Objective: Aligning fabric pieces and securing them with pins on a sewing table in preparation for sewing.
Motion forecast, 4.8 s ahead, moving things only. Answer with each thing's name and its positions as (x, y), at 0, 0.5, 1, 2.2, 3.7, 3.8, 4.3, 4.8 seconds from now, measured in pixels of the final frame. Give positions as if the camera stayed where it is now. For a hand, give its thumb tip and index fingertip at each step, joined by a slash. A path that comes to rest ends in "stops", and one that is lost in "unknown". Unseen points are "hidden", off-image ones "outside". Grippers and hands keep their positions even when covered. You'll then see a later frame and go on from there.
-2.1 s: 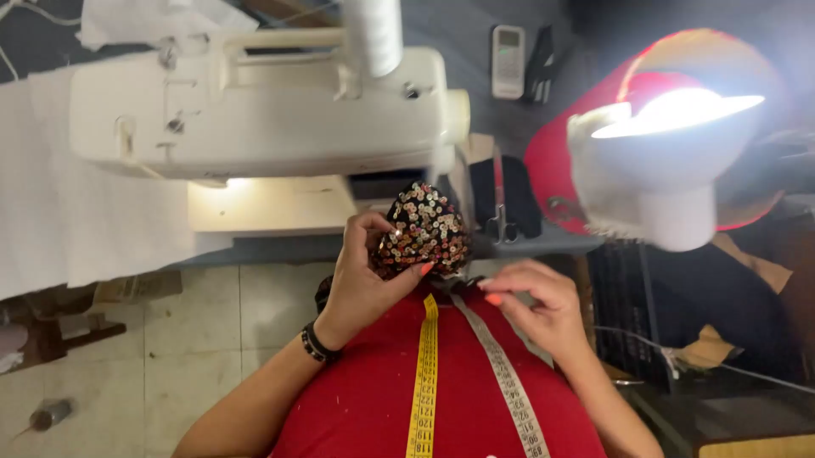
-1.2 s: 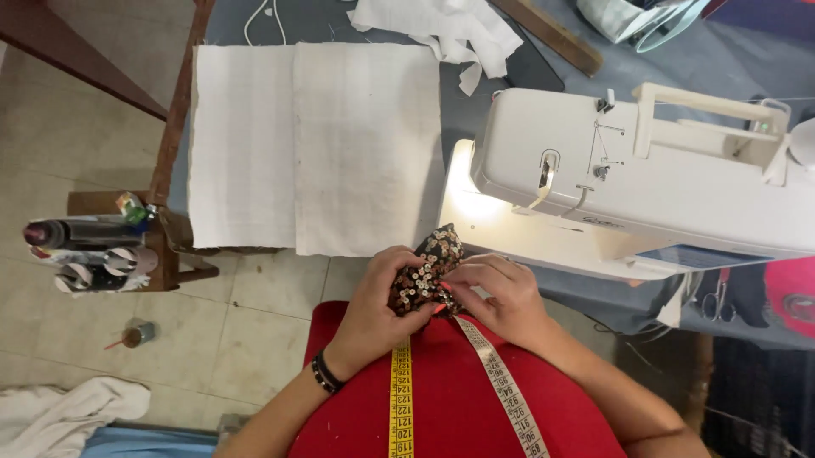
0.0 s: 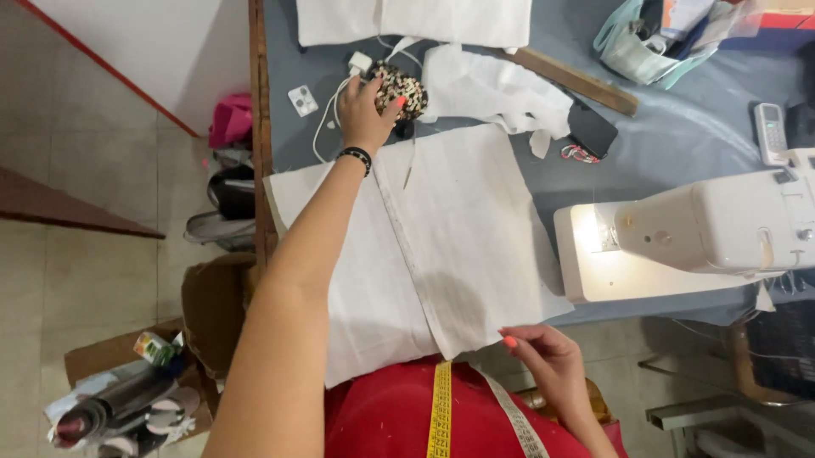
sequined pincushion: (399, 94) hidden hidden hidden (372, 100) stops
seamed white fabric panel: (418, 248) (418, 248) (415, 264) (417, 272) (402, 247) (408, 244) (411, 240) (410, 234)
dark-headed pin: hidden hidden (377, 333) hidden (345, 359) stops
left hand: (400, 99)/(381, 79) (314, 366)/(309, 362) (339, 374)/(331, 367) (344, 375)/(339, 365) (302, 244)/(278, 227) (298, 224)/(274, 210) (296, 204)/(279, 205) (288, 204)/(275, 210)
right hand: (509, 342)/(505, 334) (437, 257)/(440, 261) (386, 332)/(392, 326) (354, 367)/(364, 364) (417, 98)/(407, 93) (410, 83)/(400, 78) (405, 116)/(406, 112) unknown

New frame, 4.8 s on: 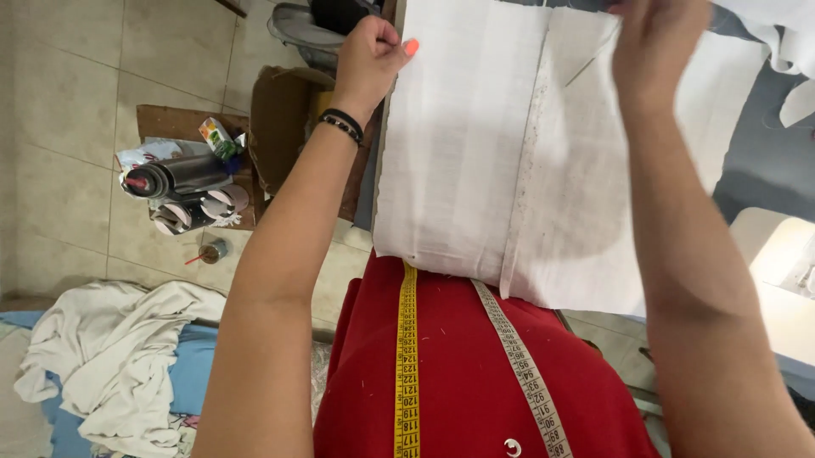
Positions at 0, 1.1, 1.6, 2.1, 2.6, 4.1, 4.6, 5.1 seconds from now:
seamed white fabric panel: (535, 150) (555, 151) (551, 150) (547, 153) (550, 152) (533, 152) (521, 161) (518, 180)
pink-headed pin: hidden (469, 9) (455, 6) (453, 2) outside (444, 3) stops
left hand: (415, 45)/(396, 47) (445, 9)/outside (447, 2)/outside (447, 12)/(436, 2) (436, 18)/(438, 17) (415, 151)/(401, 130) (398, 146)/(400, 124) (390, 204)/(374, 174)

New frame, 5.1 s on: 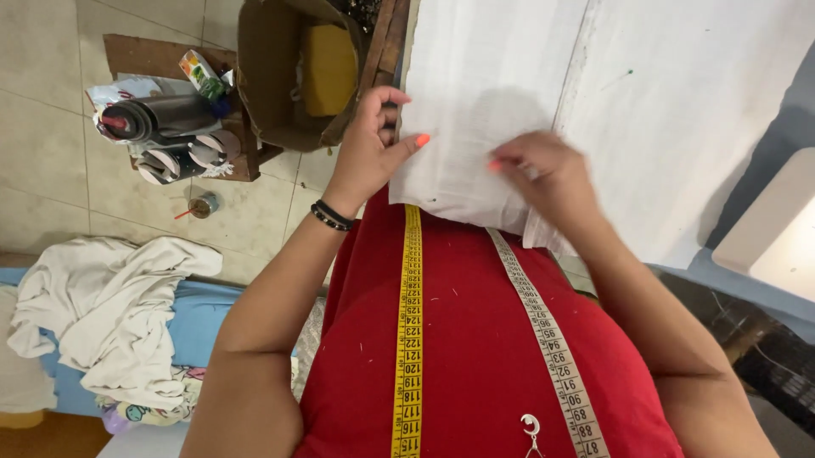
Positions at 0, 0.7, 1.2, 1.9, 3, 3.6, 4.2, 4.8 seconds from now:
seamed white fabric panel: (579, 108) (588, 89) (600, 83) (597, 84) (598, 86) (596, 84) (597, 78) (596, 73)
dark-headed pin: (430, 200) (531, 143) (629, 74) (650, 63) hidden (692, 23) stops
left hand: (425, 138)/(407, 103) (415, 119)/(397, 80) (447, 14)/(429, 3) (420, 5)/outside outside outside outside outside
right hand: (495, 167)/(492, 160) (550, 144)/(557, 136) (651, 88)/(659, 100) (669, 76)/(676, 90) outside outside outside outside

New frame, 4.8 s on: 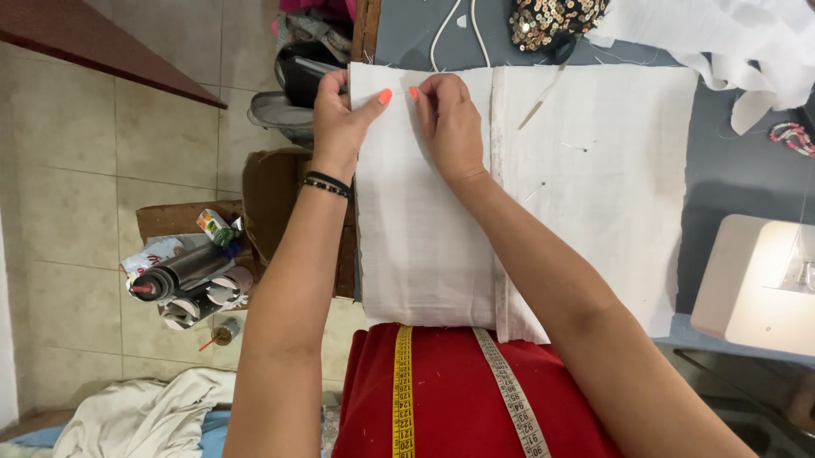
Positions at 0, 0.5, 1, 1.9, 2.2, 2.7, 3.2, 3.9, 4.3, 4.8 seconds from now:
seamed white fabric panel: (512, 201) (511, 198) (512, 198) (496, 203) (497, 204) (499, 205) (499, 211) (489, 215) (477, 212) (478, 212)
green-headed pin: (539, 187) (539, 187) (539, 187) (539, 187) (539, 187) (531, 180) (527, 188) (397, 204) (373, 221) (374, 221)
left hand: (389, 93)/(361, 76) (390, 97)/(384, 82) (388, 95)/(386, 80) (374, 236)/(359, 230) (364, 230)/(354, 226) (370, 226)/(344, 219) (377, 231)/(381, 215) (379, 234)/(370, 204) (382, 236)/(369, 203) (374, 237)/(364, 205)
right hand: (420, 93)/(428, 98) (419, 84)/(426, 100) (404, 95)/(410, 98) (547, 199)/(551, 191) (542, 191)/(542, 179) (536, 197)/(537, 191) (538, 190)/(526, 180) (396, 209)/(408, 204) (382, 222)/(383, 221) (381, 219)/(378, 219)

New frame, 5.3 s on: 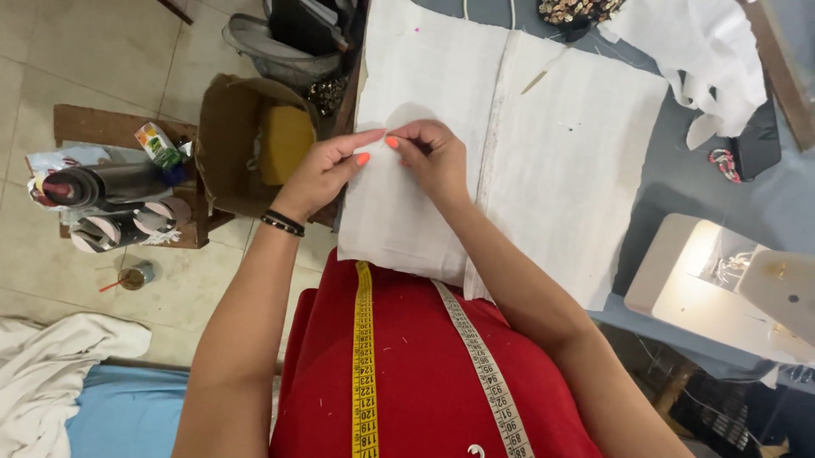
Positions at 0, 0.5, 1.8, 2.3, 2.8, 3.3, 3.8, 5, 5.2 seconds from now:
seamed white fabric panel: (494, 150) (489, 152) (485, 171) (486, 175) (484, 184) (492, 186) (487, 187) (523, 164) (507, 159)
dark-headed pin: (567, 127) (567, 127) (567, 127) (484, 185) (431, 215) (383, 241) stops
left hand: (366, 155)/(383, 130) (350, 191)/(345, 150) (355, 258)/(358, 251) (366, 261)/(371, 250) (376, 259)/(369, 250) (371, 255)/(372, 249) (365, 257)/(366, 250) (522, 192)/(524, 155) (524, 176)/(535, 133)
right hand: (389, 139)/(393, 135) (530, 138)/(543, 115) (580, 131)/(585, 124) (489, 184)/(496, 183) (387, 245)/(389, 251) (384, 242)/(388, 224) (447, 233)/(445, 220) (625, 209)/(652, 178) (638, 157)/(678, 134)

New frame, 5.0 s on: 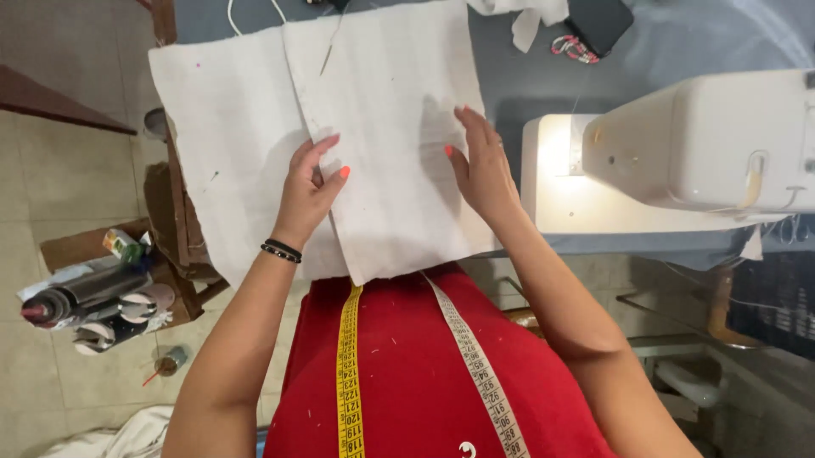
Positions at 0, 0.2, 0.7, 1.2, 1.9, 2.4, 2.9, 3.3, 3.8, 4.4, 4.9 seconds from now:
seamed white fabric panel: (325, 146) (326, 147) (332, 154) (331, 151) (329, 147) (339, 190) (334, 187) (334, 189) (335, 186) (335, 166) (327, 152)
left hand: (344, 171)/(333, 137) (346, 155)/(335, 114) (326, 104)/(322, 75) (326, 97)/(312, 61) (325, 97)/(312, 65) (364, 286)/(375, 256) (352, 252)/(362, 244) (353, 264)/(358, 257) (355, 264)/(363, 256) (351, 271)/(362, 259) (316, 251)/(330, 238)
right hand: (451, 147)/(455, 108) (463, 92)/(486, 54) (457, 52)/(475, 41) (460, 39)/(471, 40) (471, 83)/(477, 50) (450, 275)/(441, 242) (449, 250)/(447, 241) (448, 257)/(448, 251) (466, 249)/(462, 249) (449, 271)/(447, 238) (484, 221)/(479, 199)

